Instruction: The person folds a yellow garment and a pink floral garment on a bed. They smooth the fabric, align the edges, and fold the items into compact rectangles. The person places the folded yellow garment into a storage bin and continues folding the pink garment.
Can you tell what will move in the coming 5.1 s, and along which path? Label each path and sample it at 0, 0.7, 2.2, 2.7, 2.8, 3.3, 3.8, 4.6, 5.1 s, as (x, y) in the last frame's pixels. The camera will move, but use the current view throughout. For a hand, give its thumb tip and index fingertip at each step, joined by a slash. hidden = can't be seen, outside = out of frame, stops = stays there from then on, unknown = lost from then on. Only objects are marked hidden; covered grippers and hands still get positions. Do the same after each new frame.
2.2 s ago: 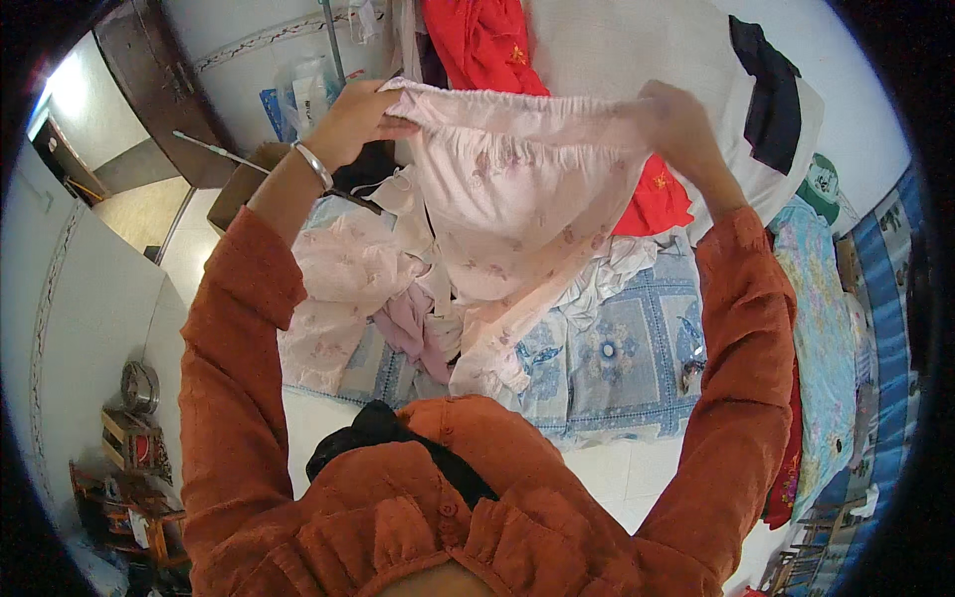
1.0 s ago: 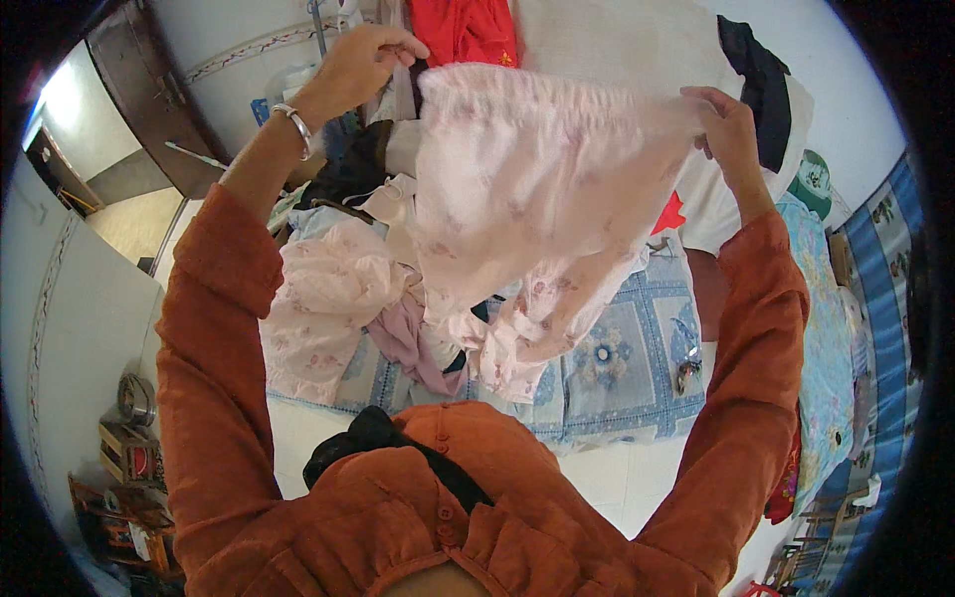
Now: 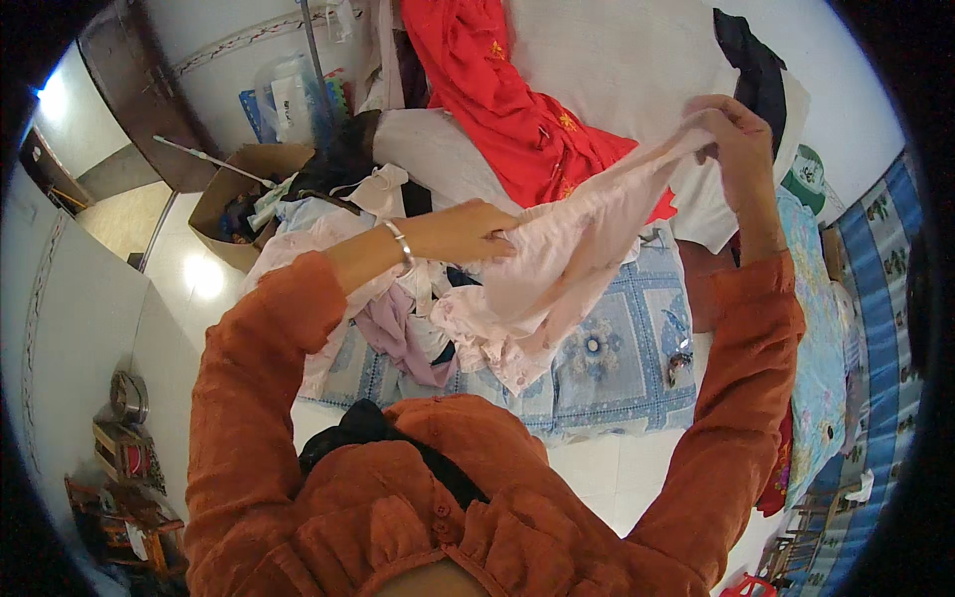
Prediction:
pink floral pants: (552, 269) (520, 240) (501, 266) (501, 275) (499, 277) (494, 278) (488, 273) (492, 273) (434, 216)
left hand: (505, 251)/(504, 237) (417, 165)/(424, 140) (409, 161)/(393, 177) (521, 193)/(523, 175) (519, 198)/(527, 170) (488, 205)/(500, 181) (440, 196)/(457, 183) (519, 212)/(528, 127) (389, 55)/(402, 35)
right hand: (707, 113)/(692, 105) (689, 197)/(667, 192) (641, 188)/(640, 190) (538, 182)/(540, 174) (541, 183)/(538, 174) (546, 192)/(548, 160) (552, 263)/(551, 221) (516, 176)/(516, 142) (518, 221)/(511, 237)

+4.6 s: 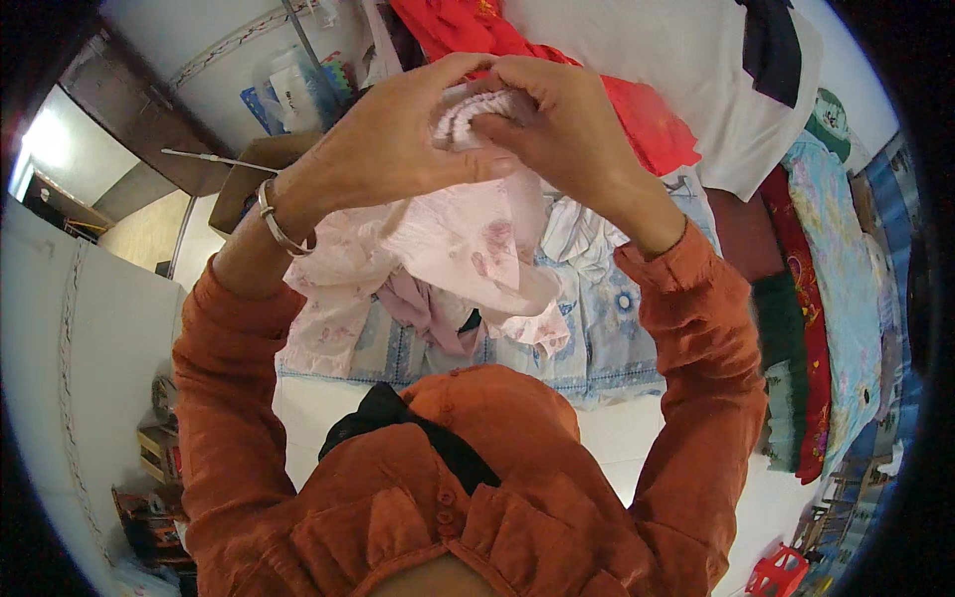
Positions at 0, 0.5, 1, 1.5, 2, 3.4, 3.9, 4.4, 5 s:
pink floral pants: (477, 231) (415, 179) (345, 204) (350, 200) (393, 159) (450, 129) (427, 141) (439, 153) (481, 132)
left hand: (496, 161)/(496, 69) (335, 27)/(349, 5) outside (204, 6)/outside (210, 6)/outside unknown
right hand: (491, 123)/(484, 87) (522, 177)/(519, 194) (416, 302)/(397, 285) (438, 245)/(412, 228) (543, 137)/(531, 100) (617, 43)/(597, 37) (582, 83)/(582, 76) (575, 141)/(573, 149) (638, 235)/(636, 204)

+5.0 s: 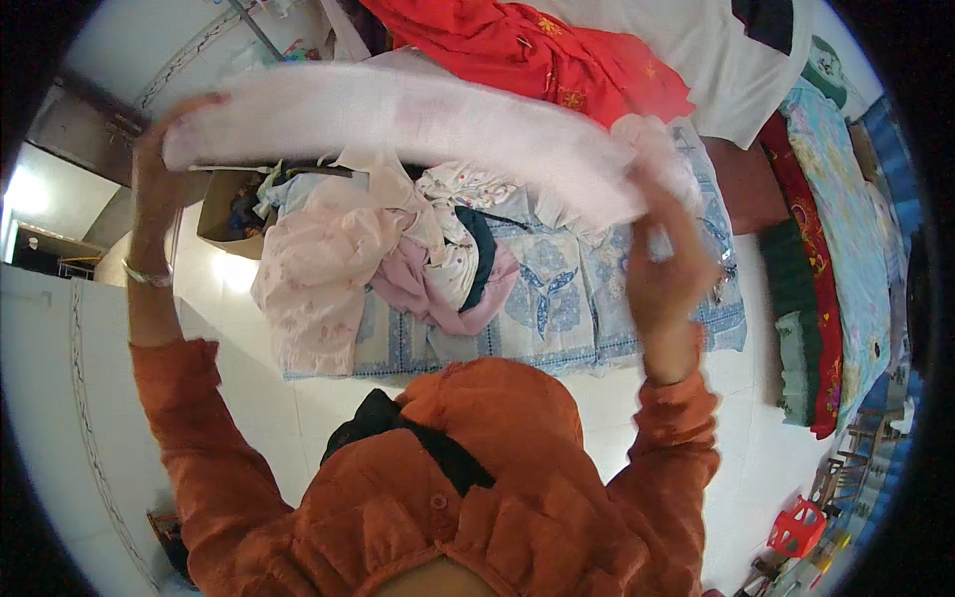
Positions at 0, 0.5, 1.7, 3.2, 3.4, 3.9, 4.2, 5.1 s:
pink floral pants: (425, 119) (438, 274) (438, 287) (445, 292) (445, 292) (450, 279) (450, 246) (441, 306)
left hand: (192, 139)/(206, 112) (293, 296)/(285, 288) (282, 331)/(268, 306) (281, 344)/(263, 320) (276, 340)/(260, 317) (248, 305)/(245, 284) (253, 329)/(253, 311) (297, 328)/(298, 306)
right hand: (628, 210)/(623, 176) (439, 341)/(436, 335) (578, 238)/(579, 232) (588, 285)/(589, 284) (593, 277)/(592, 277) (630, 190)/(627, 195) (643, 220)/(640, 222) (491, 302)/(495, 285)

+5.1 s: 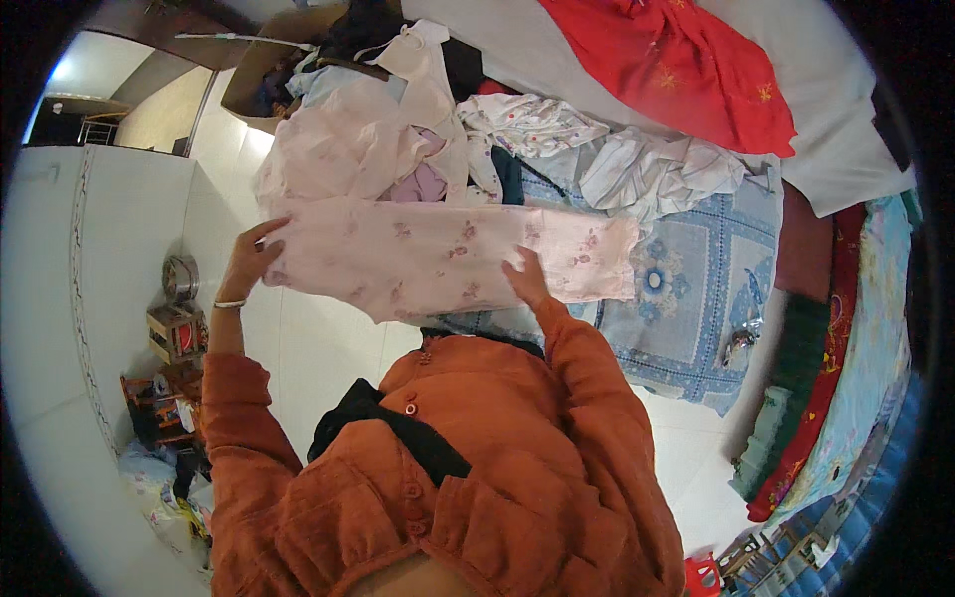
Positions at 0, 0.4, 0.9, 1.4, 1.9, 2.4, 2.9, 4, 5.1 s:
pink floral pants: (445, 258) (505, 241) (523, 253) (536, 262) (531, 264) (534, 260) (578, 172) (560, 258) (548, 264)
left hand: (281, 246)/(288, 221) (469, 294)/(494, 251) (427, 263)/(431, 251) (444, 270)/(446, 255) (446, 273)/(450, 255) (456, 279)/(458, 256) (552, 229)/(526, 163) (531, 337)/(547, 322) (523, 322)/(529, 315)
right hand: (503, 265)/(514, 248) (529, 216)/(480, 222) (575, 258)/(578, 260) (613, 274)/(624, 271) (607, 276)/(636, 265) (601, 259)/(602, 252) (582, 188)/(602, 168) (579, 340)/(573, 340) (573, 334)/(557, 324)

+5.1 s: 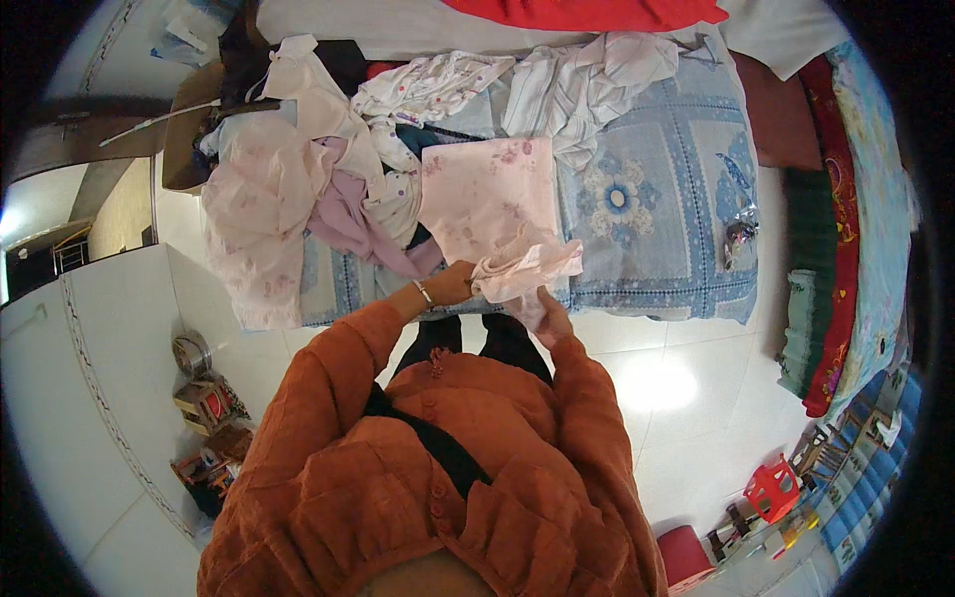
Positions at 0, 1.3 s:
right hand: (548, 285)/(531, 278) (546, 266)/(540, 257)

